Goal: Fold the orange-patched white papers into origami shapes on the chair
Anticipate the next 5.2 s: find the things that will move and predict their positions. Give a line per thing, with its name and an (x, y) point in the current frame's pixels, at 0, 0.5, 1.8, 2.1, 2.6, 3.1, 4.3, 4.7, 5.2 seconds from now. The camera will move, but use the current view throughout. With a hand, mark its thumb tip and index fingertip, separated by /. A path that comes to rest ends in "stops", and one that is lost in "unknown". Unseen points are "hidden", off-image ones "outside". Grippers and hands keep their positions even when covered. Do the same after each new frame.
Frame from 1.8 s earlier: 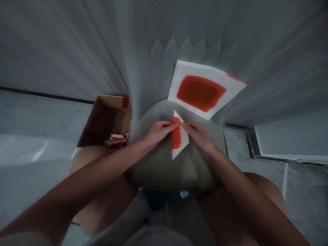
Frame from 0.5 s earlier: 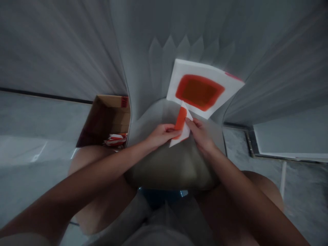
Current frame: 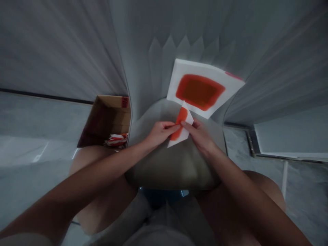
folded white paper with orange patch: (181, 126) (185, 124) (186, 119) (185, 117) (184, 118) (184, 118) (174, 138) (174, 139) (173, 143)
left hand: (183, 125)/(181, 128) (186, 131)/(185, 135) (178, 119)/(178, 123) (172, 111)/(172, 117) (167, 107)/(169, 113) (164, 103)/(166, 100) (183, 134)/(181, 137) (182, 134)/(182, 135) (183, 132)/(183, 134)
right hand: (182, 120)/(181, 121) (185, 119)/(184, 119) (197, 118)/(195, 121) (197, 118)/(195, 122) (200, 116)/(197, 122) (205, 114)/(197, 123) (188, 128)/(183, 127) (189, 125)/(185, 128) (189, 126)/(185, 129)

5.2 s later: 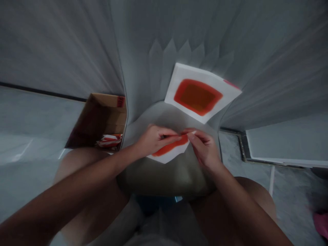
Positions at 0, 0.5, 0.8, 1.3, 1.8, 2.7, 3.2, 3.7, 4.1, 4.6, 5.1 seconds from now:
folded white paper with orange patch: (170, 148) (172, 146) (174, 145) (184, 139) (190, 137) (186, 137) (182, 141) (176, 146) (173, 146) (149, 136) (135, 122)
left hand: (181, 138)/(181, 139) (178, 140)/(178, 140) (178, 142)/(176, 142) (177, 146)/(173, 146) (178, 150)/(173, 149) (187, 151)/(183, 150) (183, 159)/(180, 160) (178, 134)/(178, 136) (177, 127)/(176, 130) (149, 118)/(148, 115) (146, 115)/(151, 112)
right hand: (188, 132)/(183, 134) (191, 127)/(188, 129) (192, 125)/(189, 127) (201, 119)/(197, 122) (205, 116)/(202, 119) (191, 128)/(189, 132) (188, 132)/(185, 135) (182, 137)/(178, 140) (179, 138)/(174, 141) (189, 143)/(184, 140) (182, 168)/(176, 158)

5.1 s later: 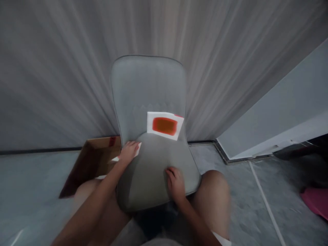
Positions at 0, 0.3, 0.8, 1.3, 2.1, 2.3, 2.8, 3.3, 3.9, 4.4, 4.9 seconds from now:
folded white paper with orange patch: (130, 152) (128, 153) (130, 154) (133, 154) (139, 148) (141, 156) (141, 158) (138, 156) (135, 154) stops
left hand: (137, 145)/(140, 142) (137, 163)/(139, 153) (134, 167)/(134, 156) (136, 159)/(137, 158) (137, 150)/(139, 148) (145, 162)/(145, 155) (143, 169)/(139, 157) (143, 168)/(134, 155) (133, 165)/(133, 159) (143, 168)/(143, 159) (139, 164)/(138, 155)
right hand: (171, 177)/(164, 170) (171, 177)/(165, 170) (170, 177)/(167, 171) (170, 177)/(167, 171) (171, 177)/(167, 170) (168, 178)/(164, 170) (141, 164)/(143, 153) (152, 160)/(152, 152) (171, 179)/(167, 172) (169, 180)/(165, 173) (168, 130)/(167, 126)

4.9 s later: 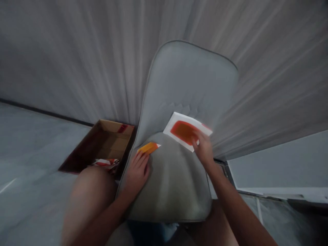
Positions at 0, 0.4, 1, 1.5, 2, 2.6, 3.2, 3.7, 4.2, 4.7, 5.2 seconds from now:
white paper sheet with orange patch: (186, 132) (187, 132) (181, 123) (174, 193) (164, 199) (169, 184) stops
left hand: (148, 164)/(151, 154) (147, 163)/(148, 152) (148, 163)/(148, 151) (159, 182)/(158, 163) (153, 196)/(157, 189) (155, 188)/(152, 189) (159, 198)/(163, 182) (159, 198)/(162, 183) (159, 196)/(162, 183) (157, 191)/(161, 179) (156, 192)/(160, 176)
right hand: (192, 137)/(190, 133) (190, 121)/(194, 120) (194, 133)/(193, 131) (188, 197)/(183, 195) (186, 205)/(181, 200) (188, 193)/(187, 196) (180, 191)/(181, 182) (179, 192)/(180, 181) (179, 192)/(180, 182) (179, 192)/(180, 182) (178, 192)/(181, 180)

